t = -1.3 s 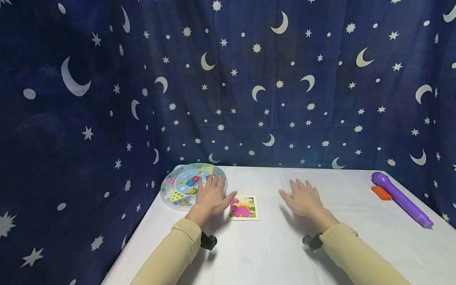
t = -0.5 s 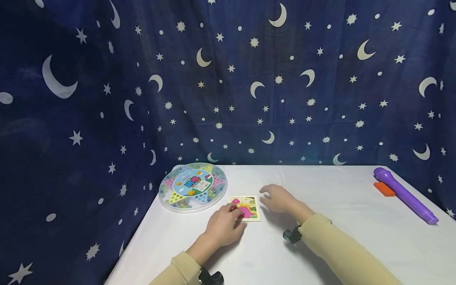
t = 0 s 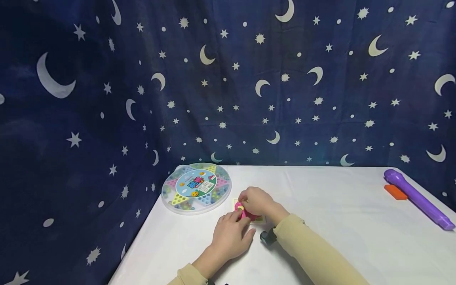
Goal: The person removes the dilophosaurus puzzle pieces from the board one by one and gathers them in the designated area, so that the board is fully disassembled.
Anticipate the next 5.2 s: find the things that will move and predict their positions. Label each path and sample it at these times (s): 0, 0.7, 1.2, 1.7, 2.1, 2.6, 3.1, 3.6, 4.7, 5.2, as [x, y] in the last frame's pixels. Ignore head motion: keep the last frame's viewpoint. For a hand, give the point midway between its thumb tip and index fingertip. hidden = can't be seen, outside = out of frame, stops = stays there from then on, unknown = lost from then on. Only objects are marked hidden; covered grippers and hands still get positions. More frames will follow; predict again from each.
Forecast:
pink dinosaur head puzzle piece: [239, 205] [239, 205] [239, 202] [240, 203] [256, 196] [271, 197] hidden hidden [272, 197] [272, 197]
pale yellow and pink puzzle piece: [248, 204] [248, 204] [248, 204] [248, 204] [248, 204] [248, 204] [248, 204] [244, 207] [272, 194] [284, 196]
right hand: [242, 204] [240, 204] [238, 203] [239, 199] [257, 192] [272, 193] [252, 200] [245, 207] [273, 194] [289, 195]

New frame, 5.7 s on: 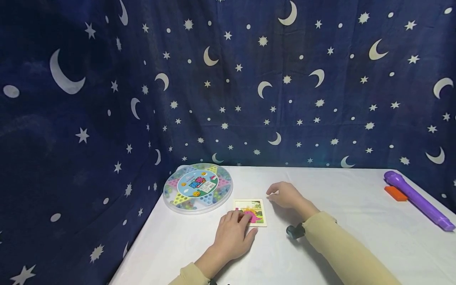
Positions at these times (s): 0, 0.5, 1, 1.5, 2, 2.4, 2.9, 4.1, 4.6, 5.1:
green and cream corner puzzle piece: [257, 204] [256, 204] [256, 204] [256, 202] [286, 193] [302, 196] hidden [302, 197] stops
pink and green edge puzzle piece: [240, 210] [240, 210] [240, 210] [240, 210] [240, 210] [240, 210] [240, 210] [240, 211] [240, 211] [261, 205]
left hand: [256, 223] [256, 223] [256, 223] [256, 223] [255, 223] [253, 228] stops
right hand: [271, 198] [257, 205] [256, 205] [258, 201] [288, 192] [307, 195] [287, 195] [242, 209] [240, 210] [261, 200]

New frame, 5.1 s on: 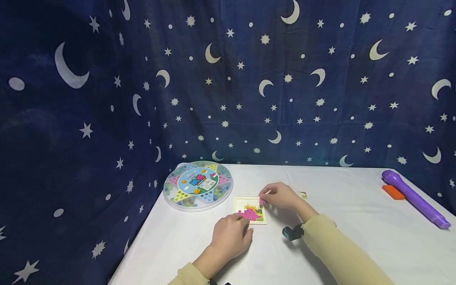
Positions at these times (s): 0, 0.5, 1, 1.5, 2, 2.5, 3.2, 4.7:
pink and green edge puzzle piece: [261, 203] [274, 206] [275, 208] hidden hidden hidden hidden [277, 207]
pink and orange center puzzle piece: [249, 211] [249, 211] [249, 211] [249, 211] [249, 209] [248, 208] [250, 206] [296, 206]
right hand: [262, 198] [274, 204] [271, 204] [253, 208] [252, 208] [250, 206] [254, 207] [297, 200]

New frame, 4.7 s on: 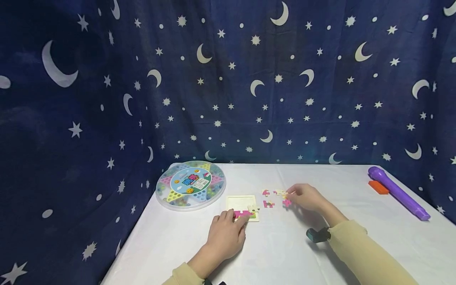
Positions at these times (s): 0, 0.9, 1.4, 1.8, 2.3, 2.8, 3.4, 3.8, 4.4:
yellow-green edge puzzle piece: [253, 208] [253, 208] [252, 209] [280, 201] [298, 204] stops
right hand: [289, 197] [261, 209] [258, 210] [281, 199] [300, 206] [295, 204] [238, 212] stops

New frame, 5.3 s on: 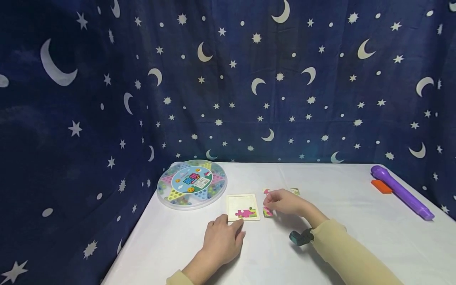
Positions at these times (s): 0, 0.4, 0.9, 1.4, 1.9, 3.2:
mostly pink puzzle piece: [243, 213] [243, 213] [243, 213] [241, 213] [241, 212] [285, 212]
right hand: [268, 208] [273, 210] [255, 210] [243, 216] [243, 214] [285, 211]

